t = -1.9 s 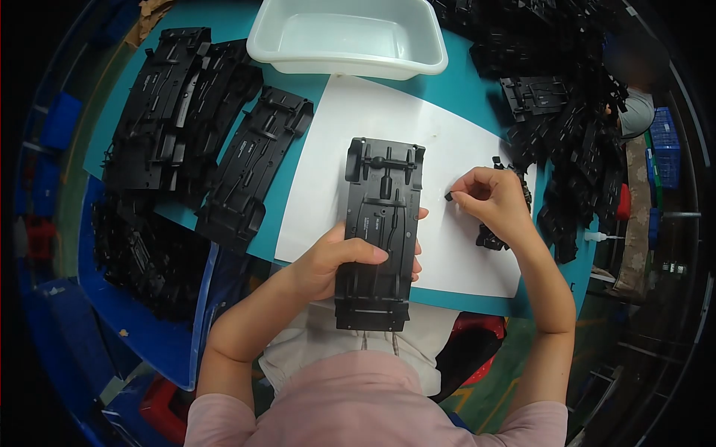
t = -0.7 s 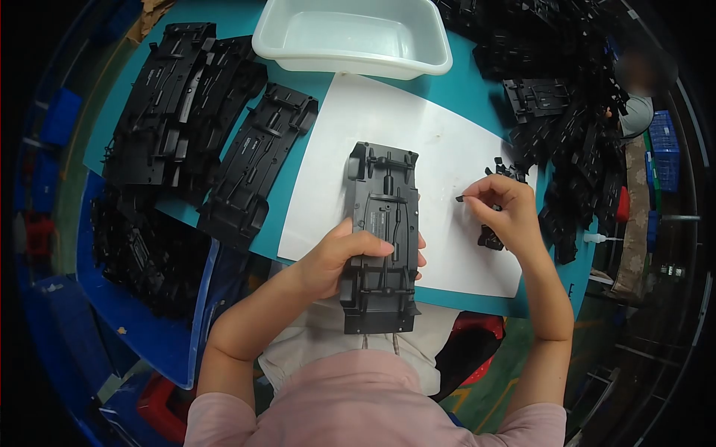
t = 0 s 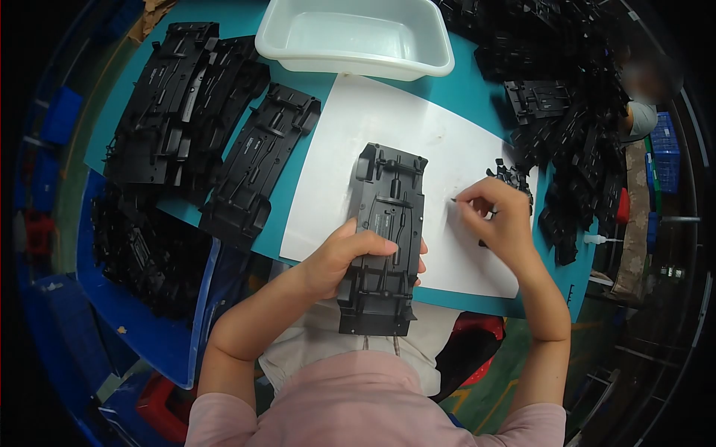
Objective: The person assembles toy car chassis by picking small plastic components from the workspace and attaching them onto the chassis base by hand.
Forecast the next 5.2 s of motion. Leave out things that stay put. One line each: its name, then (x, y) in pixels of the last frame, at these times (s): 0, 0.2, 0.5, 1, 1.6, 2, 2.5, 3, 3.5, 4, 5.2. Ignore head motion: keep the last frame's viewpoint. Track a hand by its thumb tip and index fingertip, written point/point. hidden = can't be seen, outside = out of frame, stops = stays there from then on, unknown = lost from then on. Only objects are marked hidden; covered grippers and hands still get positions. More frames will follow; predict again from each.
small black plastic tab: (454, 200) (465, 201) (449, 206) (438, 203) (436, 204) (434, 205) (437, 204) (435, 201) (434, 202) (432, 199) hidden
small black plastic tab: hidden hidden hidden hidden hidden hidden hidden hidden (491, 173) (457, 200) (450, 203)
left hand: (389, 245)/(417, 227) (383, 214)/(422, 229) (369, 194)/(423, 224) (369, 192)/(423, 227) (369, 193)/(422, 227) (369, 191)/(422, 227) (367, 193)/(420, 227) stops
right hand: (467, 207)/(466, 201) (474, 200)/(472, 194) (457, 207)/(455, 197) (450, 206)/(444, 198) (448, 209)/(441, 200) (449, 210)/(441, 204) (448, 222)/(440, 185) (509, 164)/(505, 158) (492, 165)/(491, 165) (465, 200)/(464, 197) (462, 205)/(462, 202)

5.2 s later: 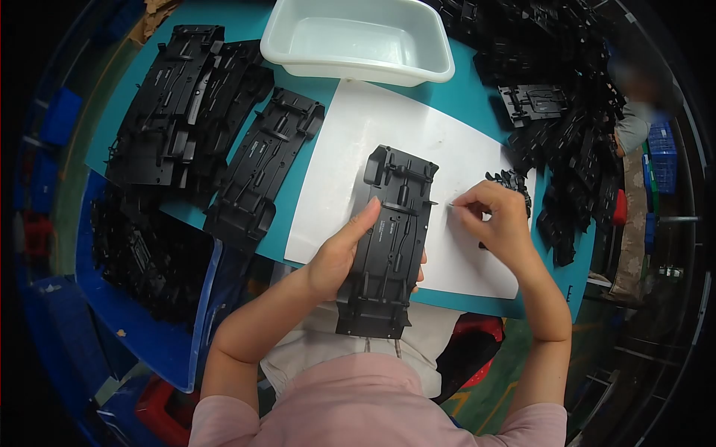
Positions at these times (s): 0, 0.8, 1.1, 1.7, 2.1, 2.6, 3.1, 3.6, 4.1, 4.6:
black toy car chassis: hidden (399, 245) (398, 244) (343, 203) stops
small black plastic tab: (451, 206) (405, 189) (422, 177) hidden hidden hidden hidden hidden hidden hidden
right hand: (462, 208)/(462, 205) (419, 194)/(413, 185) (432, 184)/(427, 176) (521, 202)/(522, 198) (526, 206)/(527, 202) (532, 208)/(533, 203) (528, 212)/(530, 207) unknown

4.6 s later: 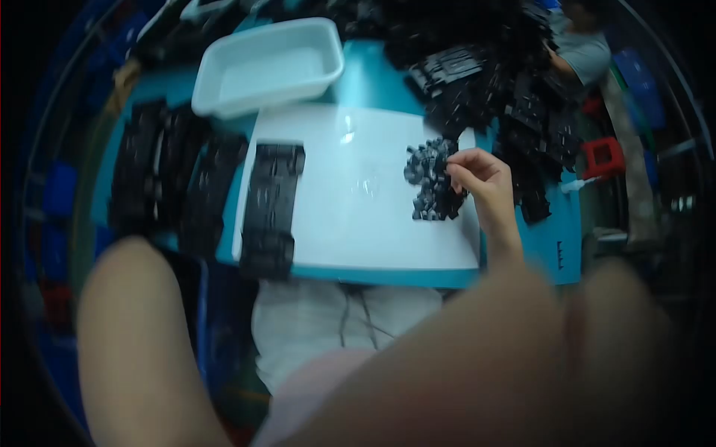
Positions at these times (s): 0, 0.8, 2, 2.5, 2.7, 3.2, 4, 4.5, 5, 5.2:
small black plastic tab: hidden (528, 214) (497, 236) (484, 225) (484, 222) stops
thin black sprue with pins: (559, 255) (559, 255) (565, 247) (515, 225) (500, 220) (506, 221) (496, 216) stops
left hand: (473, 353)/(512, 229) (404, 302)/(425, 294) (493, 238)/(487, 239) (480, 226)/(472, 227) (480, 224)/(472, 224) stops
right hand: (454, 176)/(453, 170) (531, 218)/(533, 214) (561, 249)/(566, 244) (517, 228)/(514, 221) (502, 223)/(500, 216) (507, 227)/(510, 222) (496, 222)/(499, 220) stops

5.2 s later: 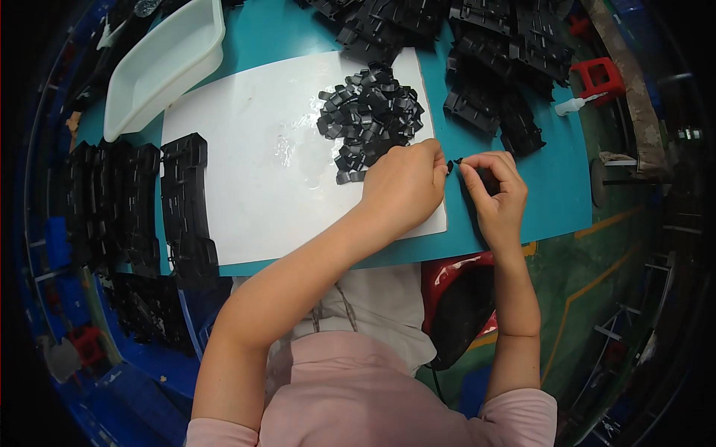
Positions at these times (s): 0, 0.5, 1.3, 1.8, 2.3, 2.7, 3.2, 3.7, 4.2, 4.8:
black toy car chassis: (188, 209) (188, 209) (188, 209) (188, 209) (188, 207) (251, 265) (258, 273) (268, 272) (273, 273) (266, 275)
small black plastic tab: (450, 165) (461, 169) (230, 210) (263, 197) (334, 150) (203, 205) (209, 228) (218, 230) stops
thin black sprue with pins: (459, 161) (509, 155) (514, 183) stops
left hand: (441, 167)/(431, 167) (450, 175)/(443, 171) (232, 233)/(236, 218) (186, 241)/(183, 225) (183, 216)/(173, 189) (239, 282)/(246, 250) (247, 291)/(251, 262) (256, 291)/(269, 237) (262, 286)/(273, 239) (258, 285)/(259, 256)
right hand: (466, 168)/(469, 166) (516, 168)/(519, 162) (233, 227)/(232, 206) (270, 199)/(266, 191) (343, 150)/(339, 138) (220, 216)/(196, 200) (226, 230)/(204, 223) (234, 231)/(213, 223) (235, 231)/(218, 225) (236, 232)/(225, 221)

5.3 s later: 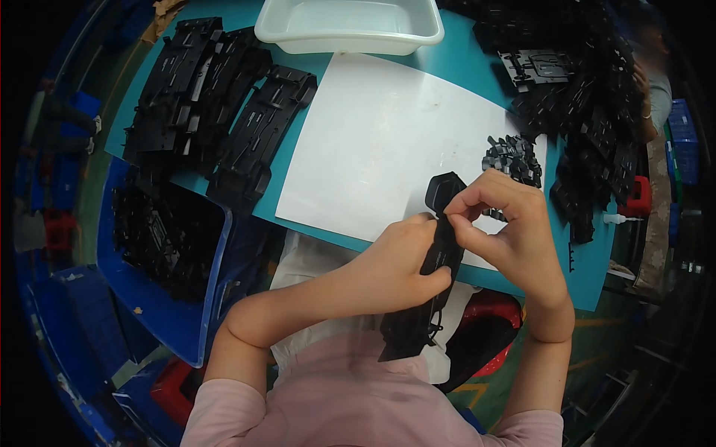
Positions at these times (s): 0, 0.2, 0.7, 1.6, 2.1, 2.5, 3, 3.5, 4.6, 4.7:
black toy car chassis: (432, 265) (429, 266) (432, 268) (430, 264) (285, 164) (256, 126) (249, 123) stops
black toy car chassis: hidden hidden hidden hidden hidden hidden hidden (554, 105) (401, 216) (398, 215)
left hand: (444, 267)/(440, 243) (445, 275)/(458, 254) (441, 273)/(452, 250) (438, 274)/(449, 239) (307, 172)/(304, 140) (241, 113)/(227, 84) (260, 146)/(229, 82) (335, 170)/(336, 102) (397, 197)/(424, 177) (392, 194)/(421, 176)
right hand: (459, 224)/(459, 212) (465, 222)/(466, 203) (457, 224)/(460, 219) (459, 234)/(463, 225) (514, 215)/(521, 177) (575, 142)/(576, 129) (553, 99)/(588, 95) (536, 101)/(579, 100) (490, 166)/(496, 157) (495, 166)/(499, 158)

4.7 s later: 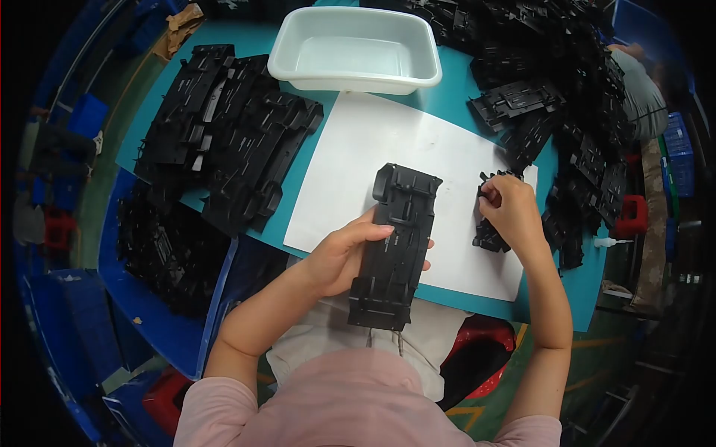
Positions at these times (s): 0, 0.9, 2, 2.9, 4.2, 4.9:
small black plastic tab: (481, 194) (455, 199) (444, 202) (448, 203) (444, 204) (423, 209)
right hand: (486, 199)/(489, 192) (460, 196)/(458, 195) (453, 210)/(452, 204) (458, 202)/(457, 201) (454, 206)/(452, 202) (435, 210)/(430, 204)

